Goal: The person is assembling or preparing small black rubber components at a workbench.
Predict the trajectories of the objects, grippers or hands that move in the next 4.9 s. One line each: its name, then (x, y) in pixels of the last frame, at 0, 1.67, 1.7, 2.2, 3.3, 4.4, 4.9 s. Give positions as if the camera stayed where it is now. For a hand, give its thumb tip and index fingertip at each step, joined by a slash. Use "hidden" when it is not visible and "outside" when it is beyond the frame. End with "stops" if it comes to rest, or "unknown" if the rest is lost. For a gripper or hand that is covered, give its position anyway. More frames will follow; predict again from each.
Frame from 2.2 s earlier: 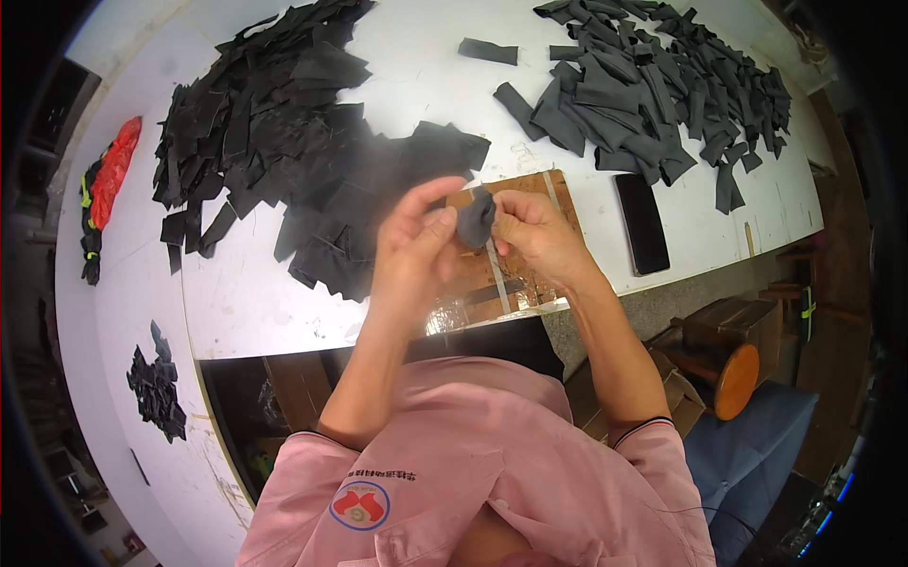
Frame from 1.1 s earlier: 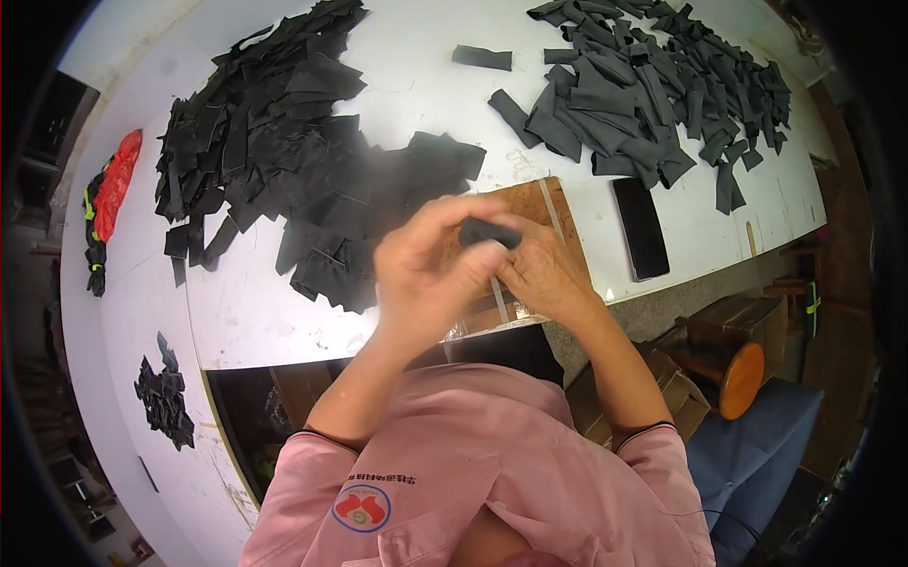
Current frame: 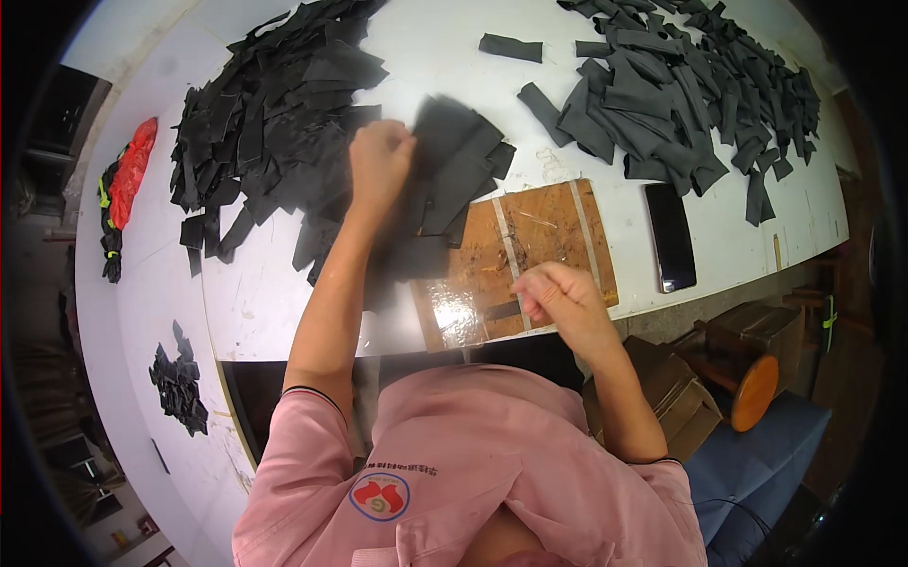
black fabric sleeve piece: (440, 130) (371, 270) (378, 274) (420, 302) (427, 319) (456, 341) (462, 243)
left hand: (407, 142)/(402, 140) (340, 265)/(345, 259) (347, 270)/(353, 263) (383, 309)/(398, 305) (431, 323)/(429, 320) (441, 354)/(450, 314) (403, 217)/(478, 183)
right hand: (533, 276)/(519, 293) (393, 279)/(400, 250) (387, 290)/(392, 267) (436, 303)/(441, 299) (447, 336)/(450, 333) (469, 323)/(466, 328) (520, 212)/(514, 244)

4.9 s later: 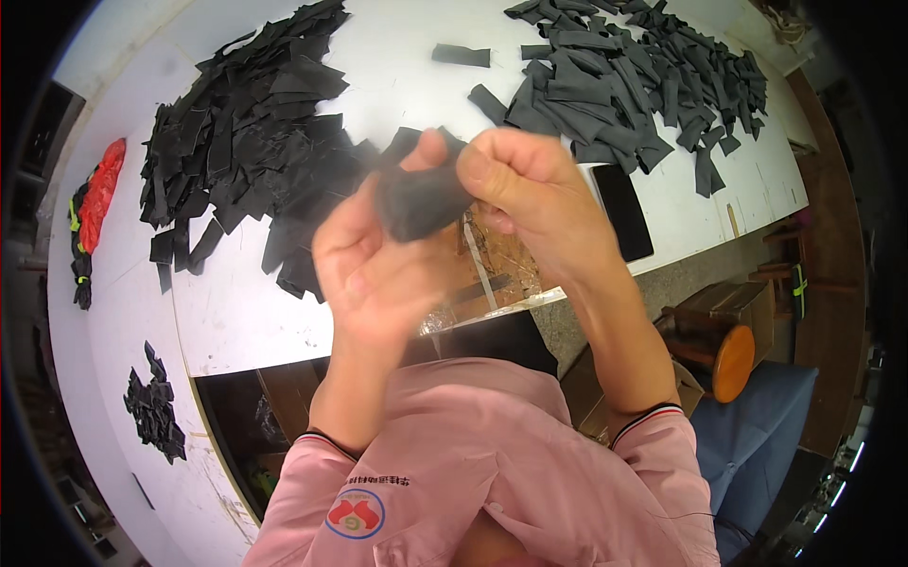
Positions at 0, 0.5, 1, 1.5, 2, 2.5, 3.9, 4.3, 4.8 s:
black fabric sleeve piece: (423, 198) (461, 212) (500, 229) (432, 211) (607, 43) hidden hidden hidden hidden
black fabric sleeve piece: hidden hidden hidden hidden hidden (331, 99) (408, 283) (391, 284) (411, 271)
left hand: (370, 179)/(435, 147) (448, 217)/(445, 191) (501, 230)/(491, 212) (400, 200)/(416, 191) (311, 139)/(301, 136) (323, 115)/(311, 107) (402, 305)/(396, 304) (382, 300)/(372, 280) (393, 305)/(384, 269)
right hand: (472, 164)/(470, 198) (471, 211)/(476, 211) (463, 243)/(474, 233) (458, 242)/(479, 227) (589, 88)/(544, 116) (485, 269)/(478, 274) (417, 311)/(425, 291) (409, 293)/(407, 287) (420, 284)/(421, 294)

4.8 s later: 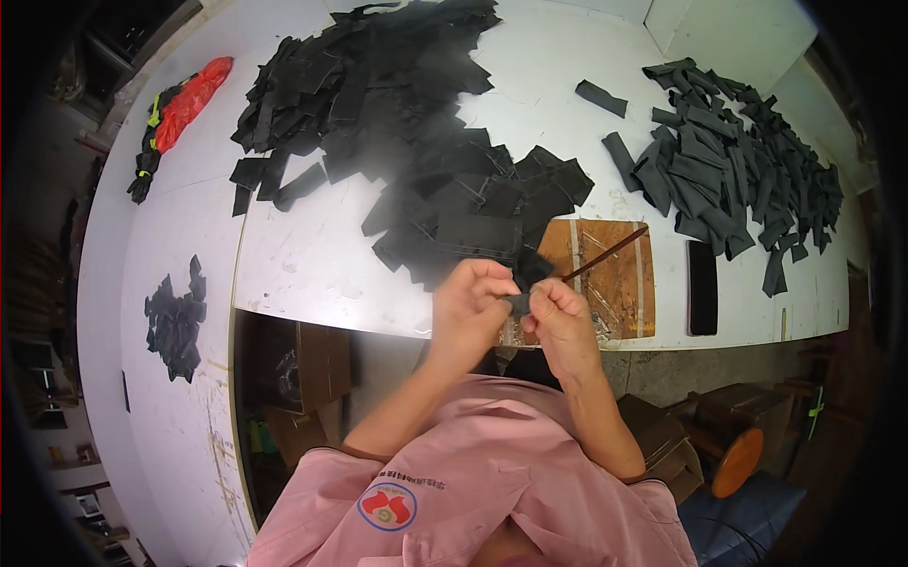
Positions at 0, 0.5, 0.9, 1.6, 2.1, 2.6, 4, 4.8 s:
black fabric sleeve piece: (526, 281) (570, 299) (587, 228) (554, 227) (570, 240) (756, 156) (659, 237) (659, 237)
left hand: (498, 306)/(502, 270) (568, 294)/(577, 263) (584, 209)/(638, 187) (553, 225)/(561, 219) (605, 233)/(615, 223) (457, 140)/(446, 137) (437, 143)/(404, 139) (418, 128)/(410, 117)
right hand: (530, 295)/(527, 305) (611, 290)/(611, 294) (624, 213)/(620, 241) (591, 268)/(614, 256) (582, 267)/(600, 269) (715, 186)/(681, 192) (568, 291)/(559, 303) (567, 292)/(560, 298)

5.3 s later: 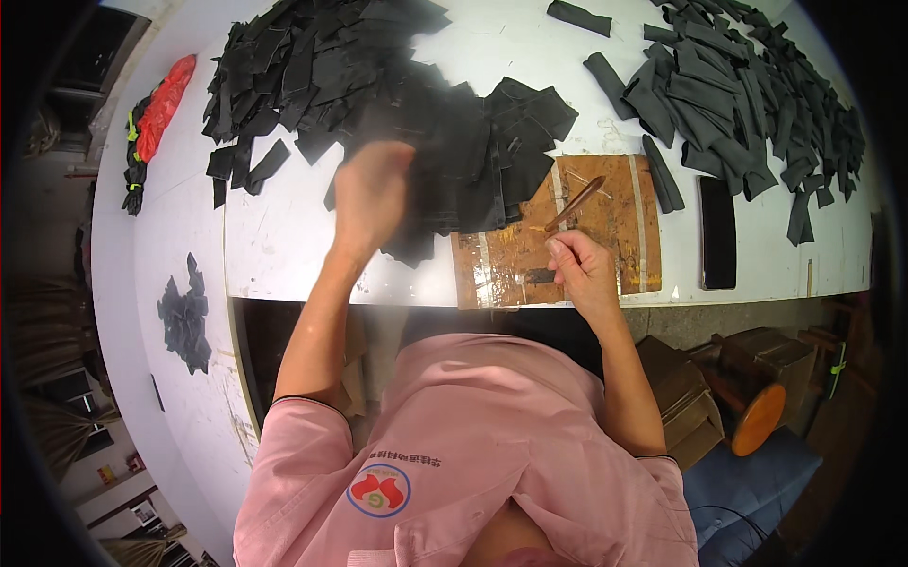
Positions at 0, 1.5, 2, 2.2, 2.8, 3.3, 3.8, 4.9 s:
black fabric sleeve piece: (423, 167) (511, 301) (516, 265) (512, 265) (533, 225) (518, 256) (502, 283) (548, 264)
left hand: (402, 169)/(409, 149) (501, 274)/(513, 256) (508, 277)/(505, 278) (518, 280)/(515, 280) (503, 267)/(505, 242) (483, 291)/(483, 225) (469, 304)/(497, 229) (523, 250)/(514, 220)
right hand: (553, 245)/(548, 248) (503, 315)/(530, 295) (529, 287)/(557, 262) (527, 287)/(539, 273) (534, 279)/(533, 286) (513, 282)/(514, 292) (503, 296)/(511, 299) (565, 253)/(568, 258)

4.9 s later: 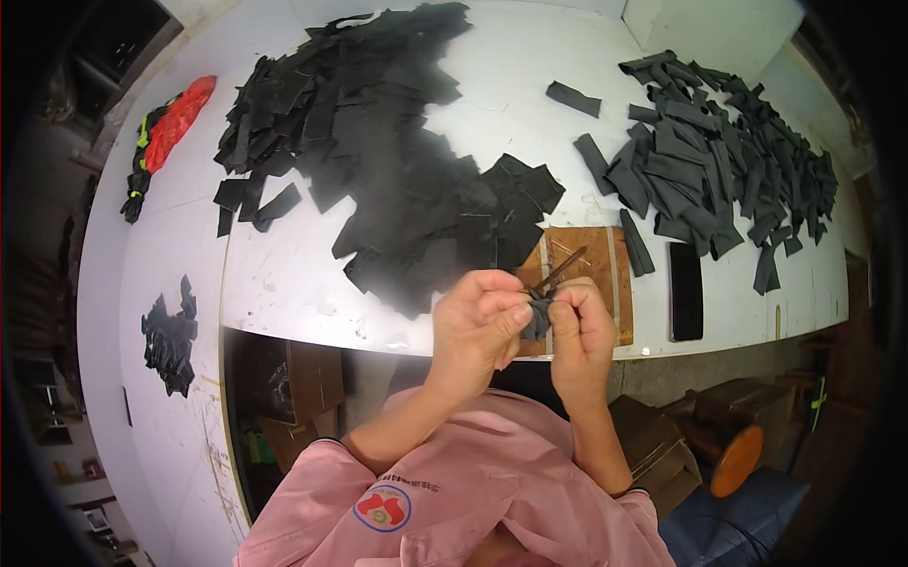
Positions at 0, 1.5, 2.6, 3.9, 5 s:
black fabric sleeve piece: (536, 315) (541, 268) (559, 274) hidden hidden
left hand: (516, 302)/(509, 278) (530, 267)/(530, 226) (578, 284)/(572, 283) (410, 214)/(408, 198) (462, 339)/(455, 304)
right hand: (550, 306)/(553, 310) (550, 258)/(546, 274) (550, 283)/(556, 286) (632, 224)/(605, 241) (465, 280)/(474, 307)

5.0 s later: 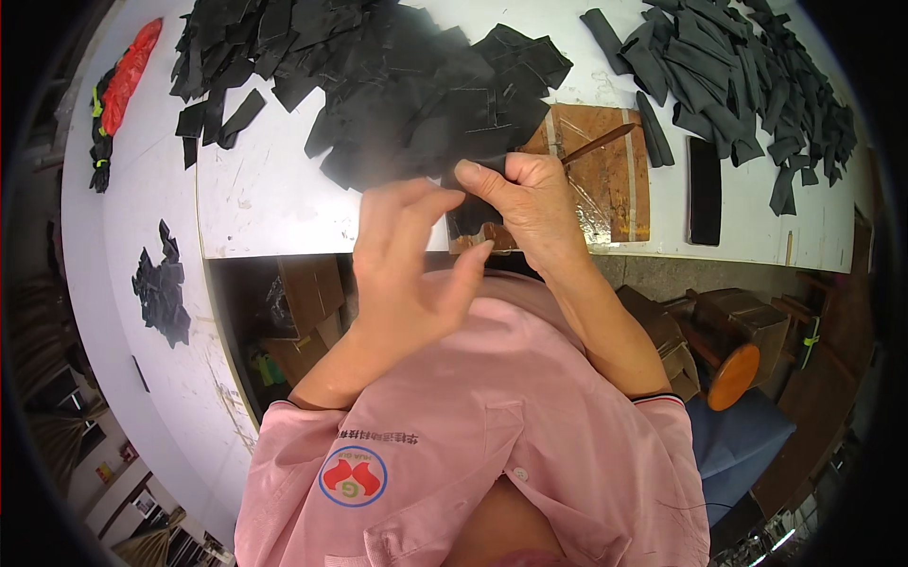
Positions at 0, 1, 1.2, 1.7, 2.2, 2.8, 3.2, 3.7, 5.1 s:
black fabric sleeve piece: (472, 203) (457, 184) (451, 184) (463, 190) (494, 238) (618, 201) (553, 146) (568, 142) (752, 45)
left hand: (464, 240)/(453, 199) (443, 197)/(439, 186) (440, 190)/(435, 174) (444, 195)/(435, 162) (490, 255)/(505, 182) (569, 122)/(604, 111) (533, 138)/(567, 119) (560, 147)/(570, 118) (491, 172)/(494, 128)
right hand: (461, 168)/(474, 199) (472, 193)/(477, 186) (470, 200)/(472, 191) (483, 198)/(480, 204) (516, 199)/(509, 209) (665, 153)/(650, 166) (578, 131)/(569, 156) (575, 150)/(583, 138) (718, 64)/(666, 63)

